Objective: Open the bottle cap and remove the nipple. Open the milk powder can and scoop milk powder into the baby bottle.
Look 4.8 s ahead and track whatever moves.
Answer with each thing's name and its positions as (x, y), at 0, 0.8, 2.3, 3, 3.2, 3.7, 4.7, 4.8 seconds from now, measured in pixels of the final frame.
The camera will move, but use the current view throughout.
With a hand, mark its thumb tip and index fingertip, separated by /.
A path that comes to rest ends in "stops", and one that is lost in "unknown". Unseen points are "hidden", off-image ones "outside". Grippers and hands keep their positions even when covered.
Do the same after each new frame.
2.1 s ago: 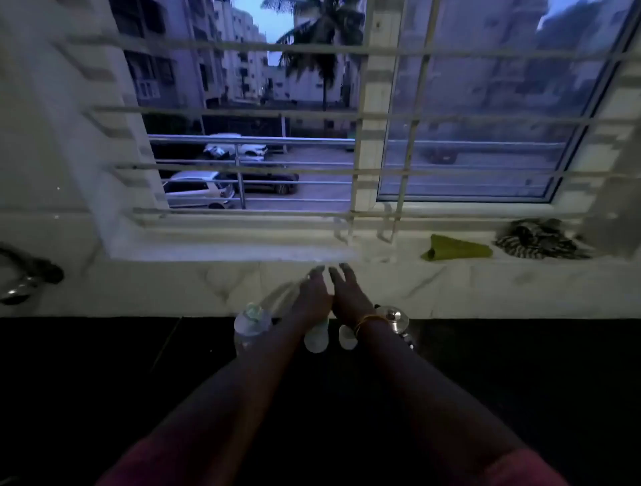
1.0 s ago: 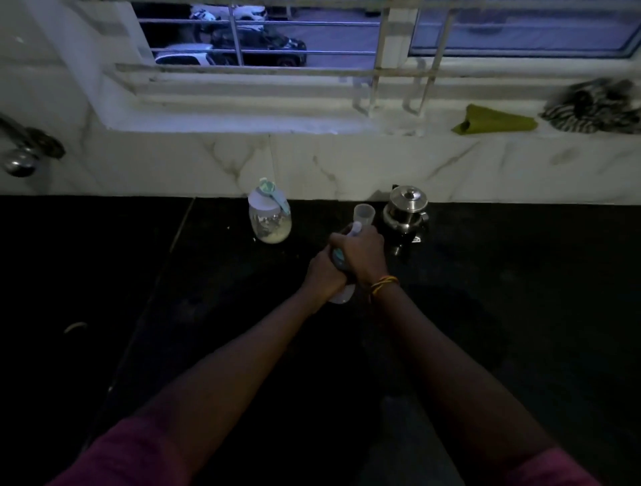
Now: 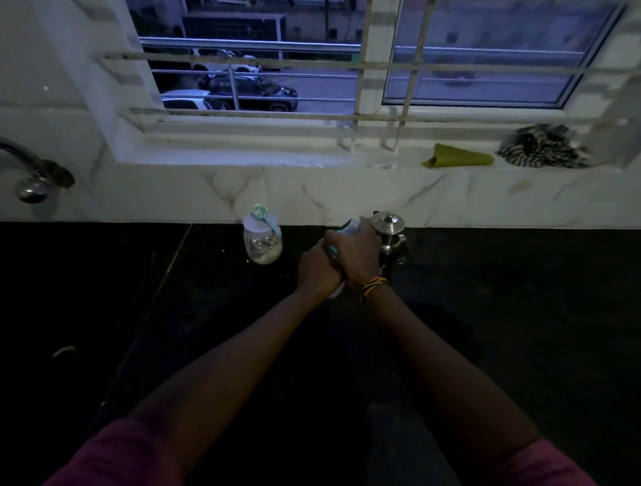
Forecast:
translucent baby bottle: (338, 283) (330, 273) (318, 315) stops
teal bottle ring with nipple: (338, 248) (341, 253) (352, 308) hidden hidden hidden (351, 304) (351, 304)
white jar lid: (259, 222) (259, 222) (259, 222) (259, 222) (259, 222) (261, 223) (262, 212) (266, 211)
light blue measuring scoop: (265, 216) (265, 216) (265, 216) (264, 214) (261, 213) (268, 193) (264, 185) (271, 185)
left hand: (344, 257)/(337, 247) (348, 276)/(344, 249) (308, 335)/(307, 296) (279, 257)/(236, 236) (281, 251)/(240, 230) (284, 247)/(257, 233) (234, 233)/(270, 230) (233, 230)/(273, 222)
right hand: (326, 233)/(340, 236) (326, 246)/(346, 239) (349, 314)/(354, 296) (268, 224)/(283, 221) (269, 222)/(274, 215) (243, 224)/(263, 209) (246, 212)/(260, 199) (251, 208)/(269, 201)

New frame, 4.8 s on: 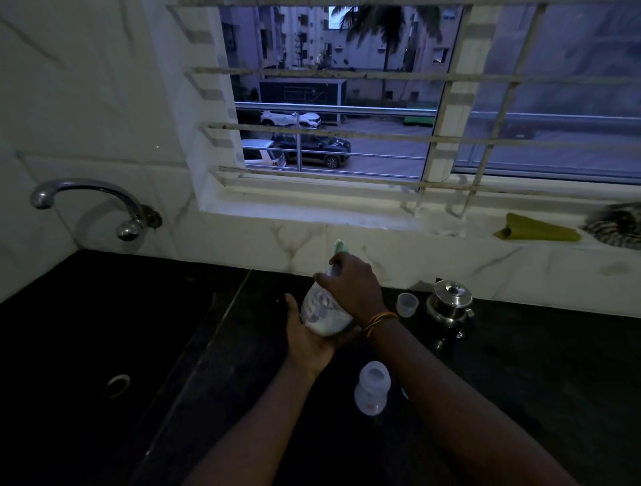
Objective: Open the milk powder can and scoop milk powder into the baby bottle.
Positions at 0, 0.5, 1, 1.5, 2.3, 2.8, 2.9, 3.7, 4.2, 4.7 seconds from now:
glass milk powder jar: (325, 314) (332, 314) (332, 320) (326, 320) (310, 327) (303, 315) (298, 315) (315, 335) (322, 342) (327, 347)
white jar lid: (332, 275) (336, 272) (330, 286) (338, 287) (355, 299) (367, 339) stops
light blue measuring scoop: (340, 250) (358, 248) (331, 255) (371, 265) (360, 266) (356, 285) (352, 276) (327, 336) (327, 344) (338, 358)
right hand: (319, 271)/(335, 264) (325, 266)/(342, 269) (319, 294)/(327, 283) (317, 294)/(350, 300) (357, 313)/(350, 278) (368, 311)/(360, 300) (366, 300)/(361, 285) (338, 356)/(333, 343) (336, 351)/(330, 347) (352, 359)/(352, 358)

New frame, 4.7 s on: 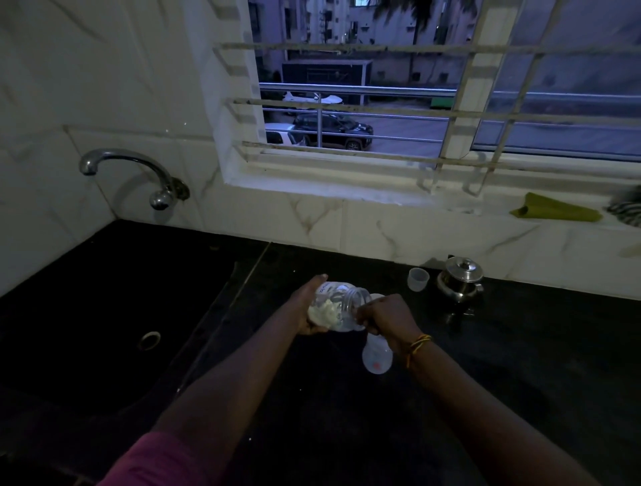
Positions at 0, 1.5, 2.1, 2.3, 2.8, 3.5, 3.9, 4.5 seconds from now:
translucent baby bottle: (378, 354) (378, 354) (378, 354) (378, 354) (383, 347) (393, 336) (393, 331) (393, 328)
glass milk powder jar: (338, 307) (338, 296) (325, 292) stops
light blue measuring scoop: (347, 312) (347, 292) (337, 273) (351, 277) (405, 320) (401, 312) stops
left hand: (328, 274)/(336, 296) (320, 281)/(326, 290) (305, 293)/(314, 296) (320, 321)/(319, 317) (395, 362)/(386, 327) (405, 345)/(391, 310) (408, 337)/(391, 305) (410, 333)/(392, 304)
right hand: (360, 318)/(361, 318) (358, 290)/(359, 292) (358, 275)/(354, 276) (373, 279)/(369, 278) (427, 310)/(424, 315) (405, 314)/(400, 304) (404, 339)/(399, 323) (409, 352)/(406, 339)

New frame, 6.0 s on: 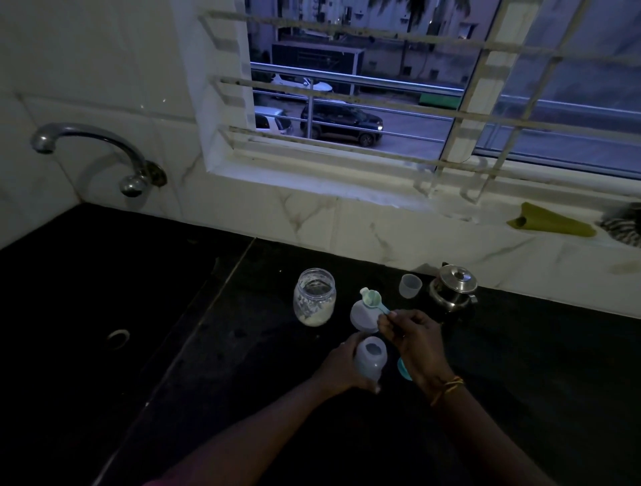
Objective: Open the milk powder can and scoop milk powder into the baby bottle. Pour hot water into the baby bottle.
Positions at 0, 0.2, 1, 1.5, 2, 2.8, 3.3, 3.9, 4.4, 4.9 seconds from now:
glass milk powder jar: (314, 298) (314, 298) (316, 293) (314, 306) (308, 301) hidden hidden (325, 270) stops
white jar lid: (366, 316) (366, 316) (339, 272) (308, 283) (311, 279) (304, 279) (327, 250) stops
light blue measuring scoop: (375, 301) (379, 285) (343, 232) (296, 251) (326, 246) (303, 239) (332, 239) (334, 246) stops
small steel kettle: (454, 289) (454, 289) (454, 289) (454, 289) (454, 289) (454, 289) (454, 289) (454, 289) (455, 284) (461, 300)
left hand: (382, 391)/(371, 338) (337, 370)/(345, 332) (337, 317)/(297, 276) (328, 315)/(300, 279) (311, 293)/(307, 281) unknown
right hand: (395, 316)/(392, 314) (392, 302)/(384, 295) (328, 287)/(339, 248) (302, 296)/(301, 263) (293, 291)/(323, 257) (292, 291)/(302, 263) (347, 257)/(345, 244) (350, 251)/(364, 260) (443, 292)/(465, 304) (458, 309)/(468, 308)

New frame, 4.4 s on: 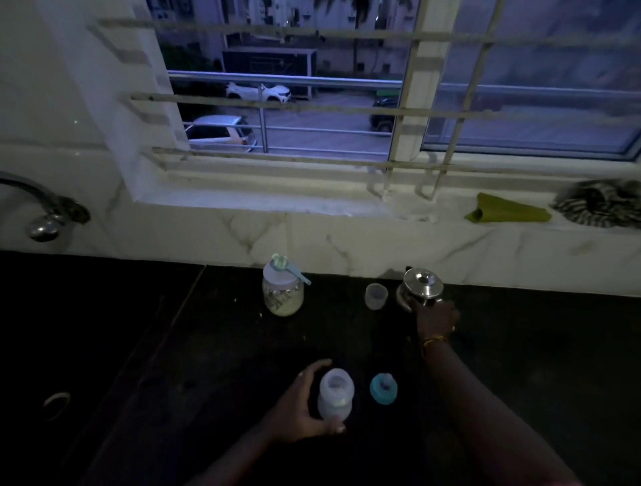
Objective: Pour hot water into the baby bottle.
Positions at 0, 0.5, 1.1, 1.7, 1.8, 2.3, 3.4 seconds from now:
translucent baby bottle: (335, 396) (333, 404) (356, 401) (357, 406) (358, 408) (360, 413) (370, 430)
small steel kettle: (421, 290) (427, 309) (431, 396) (418, 397) (419, 394) (427, 387) (433, 388)
left hand: (347, 426)/(332, 361) (351, 422)/(339, 377) (368, 431)/(356, 381) (369, 443)/(356, 387) (370, 445)/(357, 389) (373, 450)/(356, 393) (390, 476)/(373, 409)
right hand: (409, 301)/(434, 309) (425, 321)/(436, 317) (454, 418)/(470, 395) (429, 406)/(423, 370) (427, 400)/(420, 358) (435, 399)/(422, 345) (443, 396)/(429, 346)

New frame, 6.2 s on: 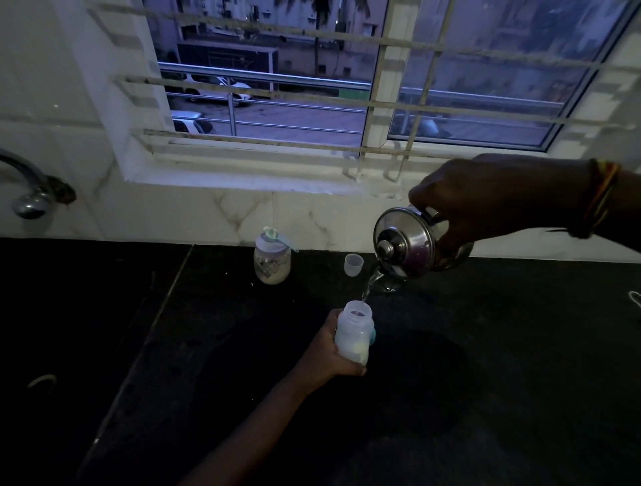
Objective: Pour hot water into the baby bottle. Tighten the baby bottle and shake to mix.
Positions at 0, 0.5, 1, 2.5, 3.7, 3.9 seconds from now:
translucent baby bottle: (354, 334) (350, 330) (348, 327) (358, 328) (333, 326) (331, 327)
teal bottle ring with nipple: (373, 336) (373, 336) (373, 336) (373, 336) (373, 336) (360, 334)
small steel kettle: hidden hidden (405, 254) (423, 293) (397, 253) (397, 253)
left hand: (368, 372)/(358, 317) (363, 367)/(355, 314) (359, 365)/(352, 314) (369, 360)/(361, 309) (350, 344)/(330, 313) (351, 346)/(330, 312)

